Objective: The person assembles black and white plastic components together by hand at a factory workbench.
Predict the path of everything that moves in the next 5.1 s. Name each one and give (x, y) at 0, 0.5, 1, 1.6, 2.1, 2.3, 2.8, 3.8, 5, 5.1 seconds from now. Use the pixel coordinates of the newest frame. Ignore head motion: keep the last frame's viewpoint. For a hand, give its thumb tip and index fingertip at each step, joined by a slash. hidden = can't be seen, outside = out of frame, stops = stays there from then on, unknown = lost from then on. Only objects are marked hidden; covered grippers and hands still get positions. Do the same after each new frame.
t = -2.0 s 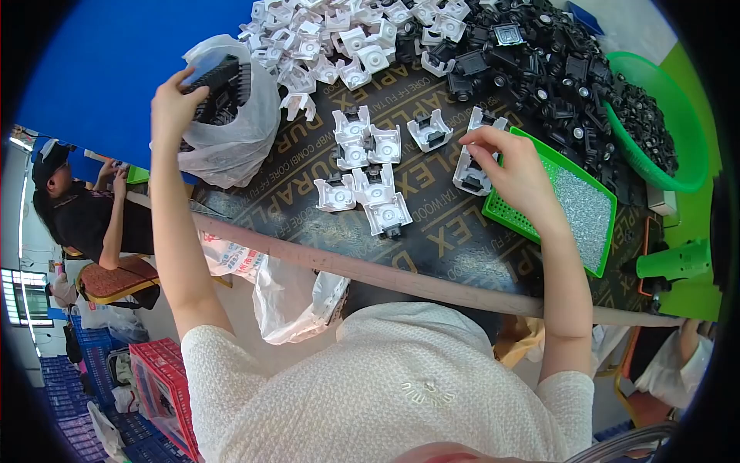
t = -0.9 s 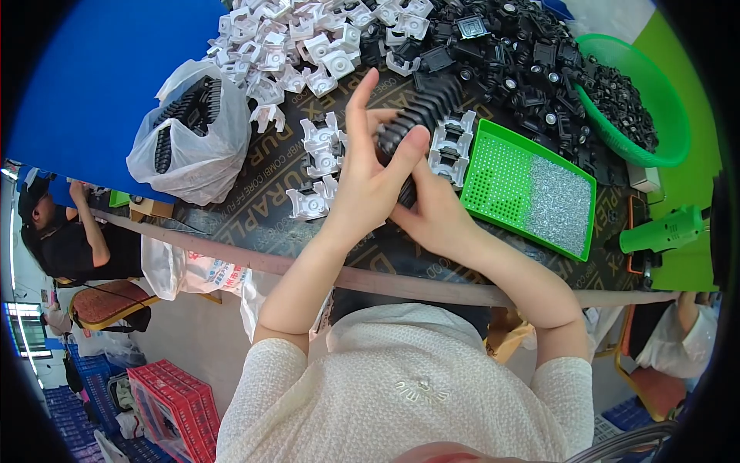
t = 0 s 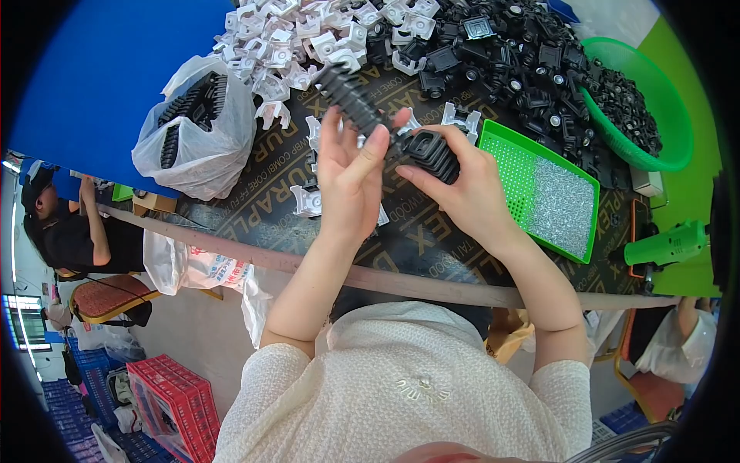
stack of black square plastic pieces: (382, 127) (383, 131) (348, 139) (389, 132) (397, 203) (400, 210) (395, 208) (325, 115) (350, 125) (350, 125)
white plastic housing: (359, 144) (359, 144) (359, 144) (359, 144) (359, 144) (359, 144) (359, 144) (367, 146) (372, 153) (372, 153)
black square plastic piece: hidden hidden hidden hidden hidden hidden (445, 210) (381, 135) (382, 147) (382, 147)
left hand: (375, 126)/(354, 96) (413, 136)/(345, 104) (343, 126)/(326, 104) (381, 151)/(371, 105) (408, 222)/(392, 164) (414, 235)/(389, 173) (402, 227)/(427, 177) (350, 154)/(333, 85) (358, 161)/(359, 95) (359, 161)/(359, 95)
right hand: (404, 174)/(418, 137) (400, 179)/(420, 127) (406, 228)/(413, 108) (416, 203)/(421, 102) (415, 235)/(414, 172) (411, 251)/(405, 177) (437, 224)/(427, 195) (392, 132)/(387, 128) (383, 161)/(371, 143) (382, 161)/(371, 143)

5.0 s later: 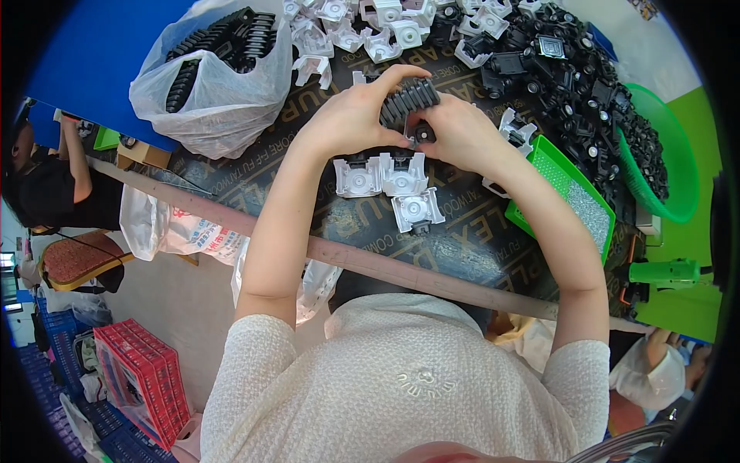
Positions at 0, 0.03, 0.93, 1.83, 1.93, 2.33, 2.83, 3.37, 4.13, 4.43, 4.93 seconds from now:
black square plastic piece: (424, 132) (424, 132) (418, 130) (449, 112) (467, 114) (440, 142) (457, 152) (463, 154) (467, 154) (465, 126) (429, 130)
left hand: (405, 143)/(425, 73) (406, 143)/(427, 73) (403, 142)/(415, 76) (399, 139)/(411, 70) (397, 140)/(409, 70) (399, 141)/(408, 72) (398, 139)/(411, 72) (398, 136)/(412, 71) (397, 139)/(411, 73) (404, 141)/(420, 74) (400, 146)/(420, 78)
right hand: (425, 147)/(415, 126) (425, 147)/(415, 125) (434, 123)/(440, 112) (452, 112)/(458, 107) (466, 114)/(468, 103) (473, 128)/(468, 104) (445, 161)/(455, 140) (487, 146)/(475, 134) (473, 160)/(469, 148) (473, 132)/(466, 117) (428, 134)/(431, 131)

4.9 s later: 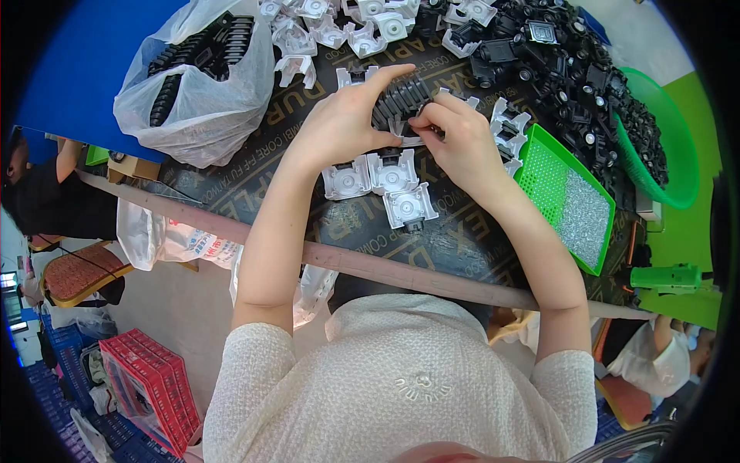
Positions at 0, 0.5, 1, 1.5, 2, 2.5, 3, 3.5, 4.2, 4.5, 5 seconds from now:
stack of black square plastic pieces: (400, 102) (396, 103) (370, 77) (387, 80) (452, 160) (445, 153) (382, 125) (381, 156) (403, 139) (403, 139) (412, 151)
white plastic housing: (407, 130) (409, 127) (453, 139) (462, 137) stops
white plastic housing: (393, 172) (393, 172) (393, 172) (393, 172) (393, 172) (393, 172) (393, 172) (398, 187) (413, 169) (414, 170) (428, 180)
black square plastic piece: (419, 125) (413, 124) (455, 133) (464, 140) stops
black square plastic piece: hidden hidden hidden hidden (482, 168) (476, 158) (495, 156) (418, 173) (428, 169) (428, 168) (424, 185)
left hand: (390, 142)/(407, 71) (395, 146)/(410, 72) (395, 117)/(375, 56) (417, 133)/(395, 64) (456, 201)/(471, 123) (451, 178)/(469, 114) (416, 166)/(402, 90) (373, 183)/(398, 132) (396, 171)/(411, 113) (397, 172)/(411, 114) (403, 185)/(422, 125)
right hand: (419, 129)/(421, 125) (423, 149)/(413, 140) (462, 164)/(449, 149) (516, 120)/(507, 101) (462, 203)/(494, 142) (462, 193)/(483, 139) (486, 160)/(496, 151) (419, 173)/(426, 162) (420, 171)/(429, 166) (421, 168)/(430, 164) (435, 192)/(427, 183)

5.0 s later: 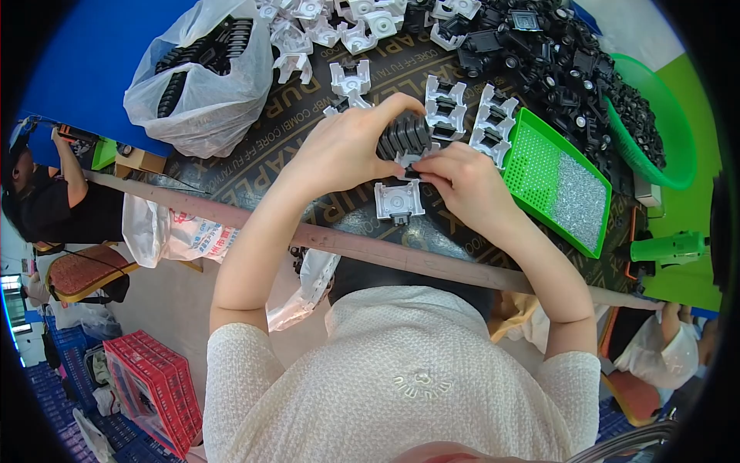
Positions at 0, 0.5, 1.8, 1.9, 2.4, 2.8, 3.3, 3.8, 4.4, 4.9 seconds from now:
stack of black square plastic pieces: (402, 137) (357, 87) (369, 160) (374, 171) (389, 194) (393, 208) (395, 202) (402, 198) (369, 205) (357, 199)
white plastic housing: (416, 161) (439, 148) (444, 141) stops
white plastic housing: (399, 200) (399, 200) (415, 207) (421, 202) (435, 201) (435, 201) (427, 194) (430, 194) (395, 196) (395, 196)
white plastic housing: (345, 110) (345, 110) (345, 110) (345, 110) (345, 110) (345, 110) (345, 110) (345, 110) (357, 117) (380, 144)
black square plastic piece: (414, 168) (438, 152) (443, 146) (443, 146) (443, 146) (443, 146) (443, 146) (443, 146) hidden hidden
black square plastic piece: hidden hidden (376, 159) (382, 172) (411, 190) (426, 200) (425, 198) (429, 198) (395, 200) (395, 200)
left hand: (395, 170)/(410, 112) (385, 123)/(360, 72) (403, 181)/(385, 112) (408, 193)/(394, 127) (396, 215)/(405, 161) (412, 225)/(413, 179) (402, 220)/(401, 177) (406, 218)/(403, 177) (377, 223)/(370, 186) (386, 212)/(372, 178)
right hand: (427, 177)/(418, 168) (452, 170)/(441, 159) (428, 191)/(416, 183) (432, 185)/(417, 177) (445, 179)/(410, 155) (447, 190)/(430, 175) (436, 207)/(444, 200) (435, 217)/(439, 205) (378, 122)/(377, 117) (410, 155)/(403, 139)

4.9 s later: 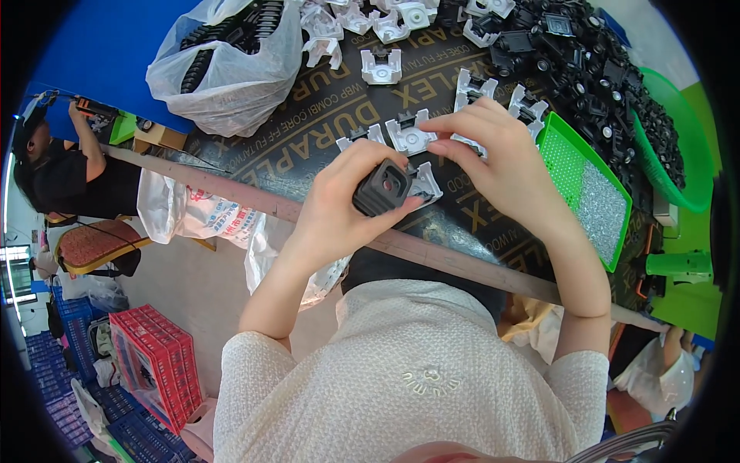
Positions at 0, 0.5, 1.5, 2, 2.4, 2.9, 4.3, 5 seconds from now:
stack of black square plastic pieces: (382, 189) (380, 214) (386, 120) (391, 121) (395, 122) (396, 125) (391, 139) (379, 120)
white plastic housing: (423, 185) (423, 185) (423, 185) (423, 185) (423, 185) (423, 185) (415, 191) (420, 169)
white plastic housing: (410, 134) (413, 134) (408, 135) (410, 136) (413, 137) (420, 136) (416, 156) (415, 136)
black square plastic piece: (418, 193) (418, 193) (418, 193) (418, 193) (418, 193) (418, 193) (415, 194) (420, 174)
black square plastic piece: (391, 184) (382, 214) (413, 137) (418, 136) (421, 136) (417, 139) (416, 160) (420, 145)
left hand: (411, 204)/(399, 168) (422, 216)/(403, 185) (386, 145)/(388, 106) (391, 144)/(390, 105) (393, 145)/(395, 105) (394, 146)/(396, 105) (396, 164)/(400, 121) (398, 148)/(394, 111)
right hand: (439, 149)/(433, 132) (426, 204)/(428, 175) (419, 139)/(425, 130) (421, 141)/(431, 133) (424, 140)/(435, 134) (425, 149)/(434, 144) (415, 211)/(415, 118) (413, 194)/(416, 108)

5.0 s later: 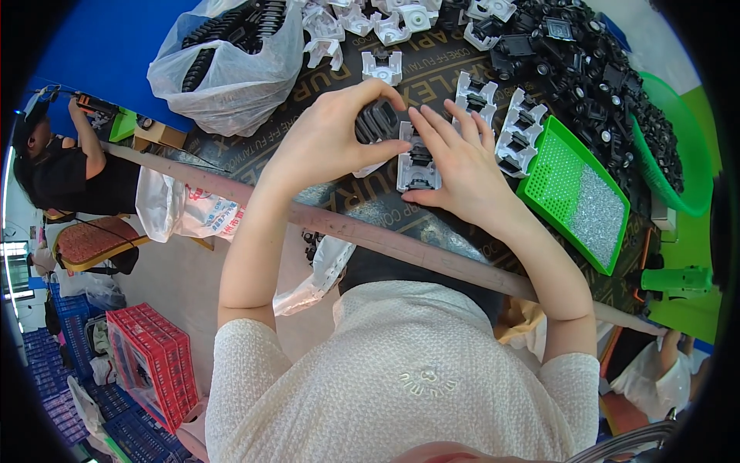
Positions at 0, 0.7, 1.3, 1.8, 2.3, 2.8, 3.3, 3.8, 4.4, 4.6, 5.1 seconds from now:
stack of black square plastic pieces: (378, 122) (389, 196) (396, 207) (316, 163) (340, 165) (318, 197) (374, 212) (387, 230) (382, 215) (382, 211) (324, 166)
white plastic housing: (419, 171) (424, 174) (424, 174) (424, 174) (424, 174) (424, 174) (417, 171) (417, 170) (419, 166) (414, 161) (419, 140)
white plastic housing: (414, 138) (416, 139) (416, 139) (416, 139) (416, 140) (415, 141) (418, 136) (418, 136) (421, 132) (417, 127) (422, 108)
white plastic housing: (368, 169) (368, 169) (368, 169) (368, 169) (363, 152) (363, 193) (413, 206) (421, 210) (417, 203) (413, 193) (416, 170)
black square plastic piece: (419, 176) hidden hidden (419, 178) (419, 178) (419, 178) (417, 176) (417, 175) (420, 170) (413, 167) (419, 146)
black square plastic piece: (419, 147) hidden hidden hidden hidden (413, 149) (419, 144) (420, 144) (422, 140) (417, 136) (421, 117)
black square plastic piece: hidden (393, 196) (400, 206) (416, 134) (365, 156) (363, 199) (409, 212) (418, 216) (414, 209) (411, 200) (415, 177)
left hand: (396, 150)/(393, 113) (413, 221)/(409, 197) (416, 232)/(418, 202) (354, 177)/(317, 148) (359, 179)/(337, 155) (344, 212)/(328, 188) (381, 223)/(373, 203) (390, 234)/(392, 212) (379, 222)/(387, 199) (387, 212)/(384, 194) (370, 167)/(336, 147)
right hand: (411, 196)/(415, 110) (406, 226)/(395, 148) (408, 234)/(402, 186) (424, 141)/(426, 128) (378, 161)/(383, 154) (435, 143)/(427, 121) (433, 164)/(418, 122) (432, 167)/(419, 123) (434, 163)/(422, 119) (432, 157)/(421, 113) (391, 78)/(381, 38)

